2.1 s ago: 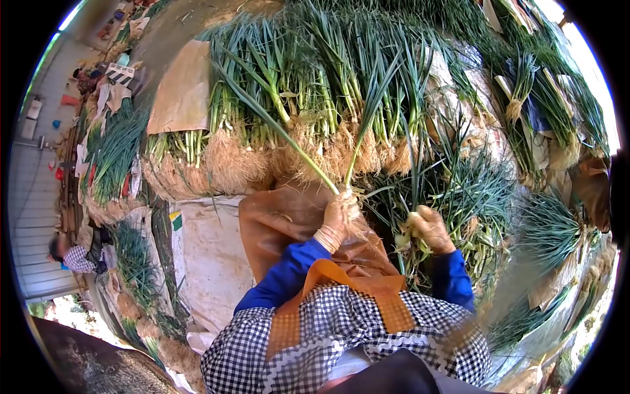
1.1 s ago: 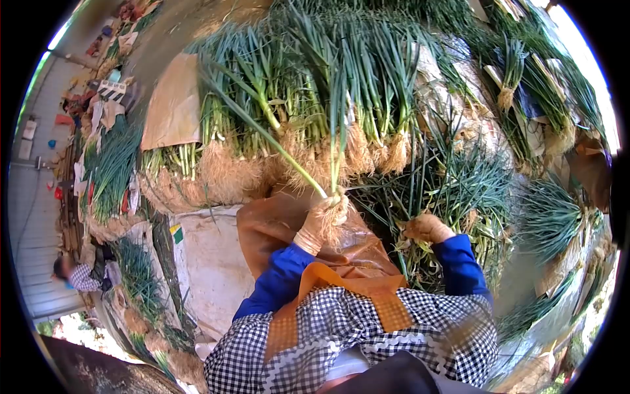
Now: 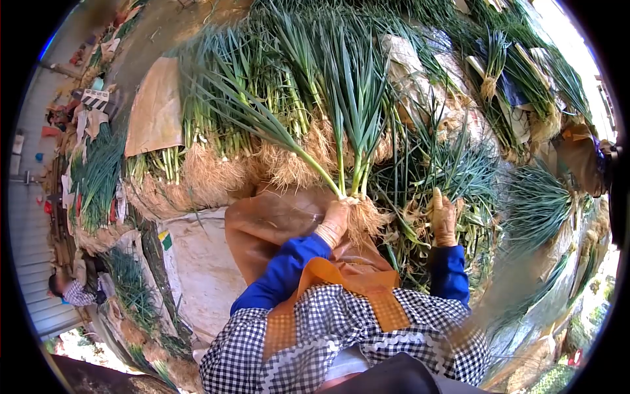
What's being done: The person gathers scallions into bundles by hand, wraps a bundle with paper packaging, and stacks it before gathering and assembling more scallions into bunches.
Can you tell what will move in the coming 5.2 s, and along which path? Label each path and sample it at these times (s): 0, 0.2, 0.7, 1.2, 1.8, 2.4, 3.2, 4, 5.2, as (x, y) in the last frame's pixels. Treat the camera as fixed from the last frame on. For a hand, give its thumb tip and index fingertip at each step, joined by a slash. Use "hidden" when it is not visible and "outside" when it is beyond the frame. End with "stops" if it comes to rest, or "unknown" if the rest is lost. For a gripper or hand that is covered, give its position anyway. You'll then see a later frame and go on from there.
bunch of green scallions: (343, 153) (346, 154) (341, 154) (343, 152) (343, 155) (341, 158) (342, 161) (336, 160) (282, 143)
left hand: (356, 200)/(358, 193) (359, 201)/(361, 196) (350, 194)/(349, 187) (352, 195)/(355, 193) (350, 199)/(350, 195) (349, 204)/(349, 196) (360, 215)/(363, 209) (350, 210)/(352, 203) (310, 190)/(315, 180)
right hand: (431, 192)/(430, 204) (408, 188)/(419, 195) (387, 213)/(389, 219) (363, 171)/(373, 174) (370, 203)/(374, 208) (356, 222)/(357, 223) (368, 170)/(369, 180) (363, 198)/(366, 200) (381, 139)/(388, 137)

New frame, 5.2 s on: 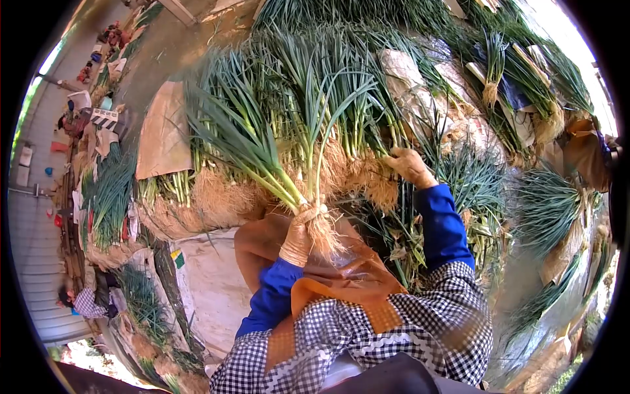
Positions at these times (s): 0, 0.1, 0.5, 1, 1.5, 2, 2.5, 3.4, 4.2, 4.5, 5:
bunch of green scallions: (285, 167) (292, 170) (328, 192) (324, 193) (326, 192) (315, 187) (333, 192) (331, 191) (336, 195) stops
left hand: (314, 212)/(319, 202) (319, 214)/(324, 204) (372, 236)/(373, 230) (354, 235)/(362, 228) (357, 233)/(361, 226) (347, 237)/(358, 220) (374, 235)/(378, 227) (366, 235)/(368, 226) (368, 238)/(369, 227) (363, 235)/(367, 224) (362, 236)/(368, 228)
right hand: (383, 158)/(390, 155) (393, 170)/(399, 167) (384, 205)/(384, 210) (386, 213)/(385, 210) (388, 218)/(392, 228) (413, 199)/(421, 198) (384, 189)/(382, 190) (368, 205)/(375, 207) (378, 198)/(385, 206) (447, 220)/(446, 231) (375, 209)/(379, 220)

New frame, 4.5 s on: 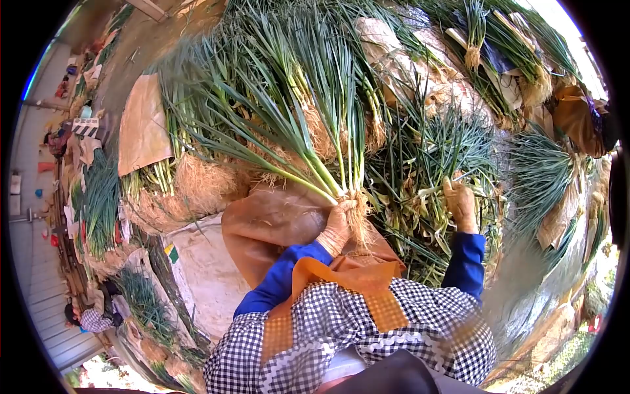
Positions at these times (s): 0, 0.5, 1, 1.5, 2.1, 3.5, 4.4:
bunch of green scallions: (317, 160) (320, 163) (324, 168) (323, 162) (321, 159) (317, 159) (273, 139)
left hand: (353, 203)/(356, 192) (351, 204)/(357, 195) (364, 216)/(364, 210) (358, 208)/(361, 199) (354, 204)/(355, 196) (348, 198)/(352, 191) (322, 200)/(325, 174)
right hand: (439, 181)/(439, 193) (362, 174)/(368, 185) (362, 192)/(371, 198) (422, 178)/(431, 166) (390, 242)/(386, 244) (368, 239)/(375, 241) (373, 121)/(383, 122)

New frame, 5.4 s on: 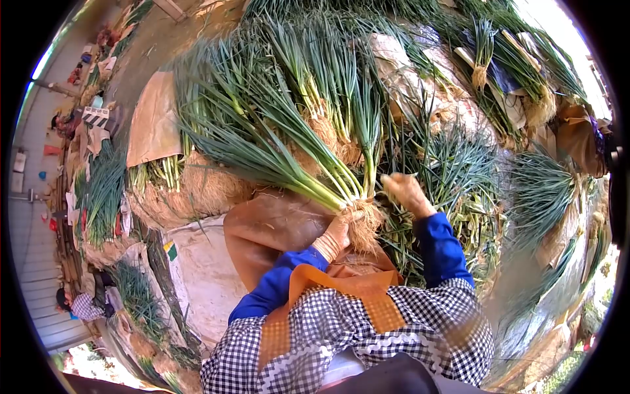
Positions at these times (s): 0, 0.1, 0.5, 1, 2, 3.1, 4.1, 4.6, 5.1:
bunch of green scallions: (317, 169) (316, 167) (316, 166) (314, 167) (316, 164) (307, 157) (243, 171) (289, 184) (301, 181)
left hand: (363, 213)/(369, 202) (363, 213)/(368, 201) (355, 206)/(357, 198) (362, 211)/(364, 200) (350, 208)/(351, 200) (329, 190)/(347, 187) (242, 220)/(268, 213) (313, 237)/(323, 228) (313, 236)/(327, 227)
right hand: (382, 181)/(385, 189) (376, 160)/(379, 165) (406, 203)/(407, 211) (363, 152)/(367, 154) (360, 174)/(359, 179) (376, 229)/(380, 223) (338, 224)/(330, 232) (328, 195)/(328, 206) (346, 190)/(344, 201)

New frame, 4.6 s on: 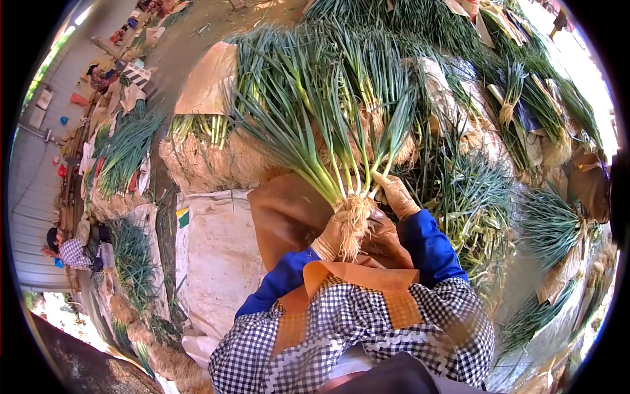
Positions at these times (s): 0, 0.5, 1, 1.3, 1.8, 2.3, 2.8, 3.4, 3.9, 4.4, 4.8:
bunch of green scallions: (337, 163) (349, 161) (336, 162) (326, 138) (181, 155) (109, 281) (238, 296) (248, 300) (248, 300) (242, 305) (229, 295)
thick scallion with roots: hidden hidden hidden hidden hidden hidden hidden (294, 79) (290, 67) (286, 55) (282, 46)
left hand: (355, 209)/(364, 204) (357, 206)/(371, 202) (362, 205)/(370, 195) (342, 171)/(356, 157) (114, 195)/(124, 171) (93, 320)/(87, 300) (260, 299)/(260, 294) (290, 334)/(297, 331) (283, 348)/(281, 347) (284, 316)/(276, 312) (251, 289)/(248, 286)
right hand: (375, 174)/(372, 185) (386, 179)/(381, 190) (373, 168)/(375, 175) (388, 172)/(367, 168) (381, 177)/(376, 191) (337, 172)/(336, 181) (344, 188)/(345, 194) (369, 148)/(370, 161) (294, 141)/(290, 139) (244, 203)/(246, 203) (311, 69)/(320, 63)

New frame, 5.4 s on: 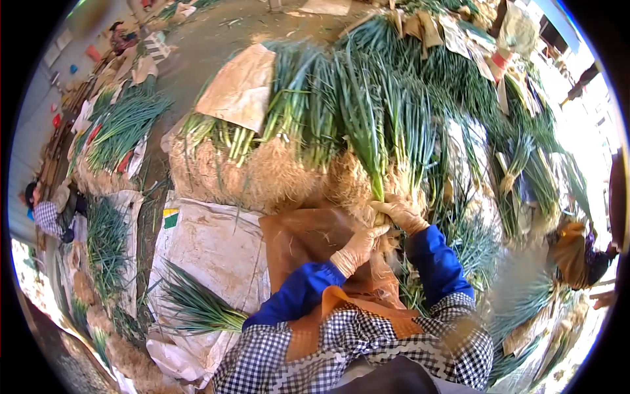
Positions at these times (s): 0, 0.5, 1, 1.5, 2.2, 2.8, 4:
thick scallion with roots: (374, 172) (403, 185) (442, 206) (443, 203) (393, 172) (392, 174) (362, 179)
left hand: (381, 223)/(386, 216) (398, 238)/(399, 239) (413, 230)/(417, 234) (416, 227)/(419, 231) (367, 209)/(379, 211) (364, 200)/(372, 214) (398, 232)/(393, 227)
right hand: (375, 196)/(374, 198) (409, 196)/(408, 201) (432, 244)/(432, 248) (432, 230)/(418, 231) (440, 261)/(441, 267) (392, 265)/(388, 259) (450, 256)/(447, 262)

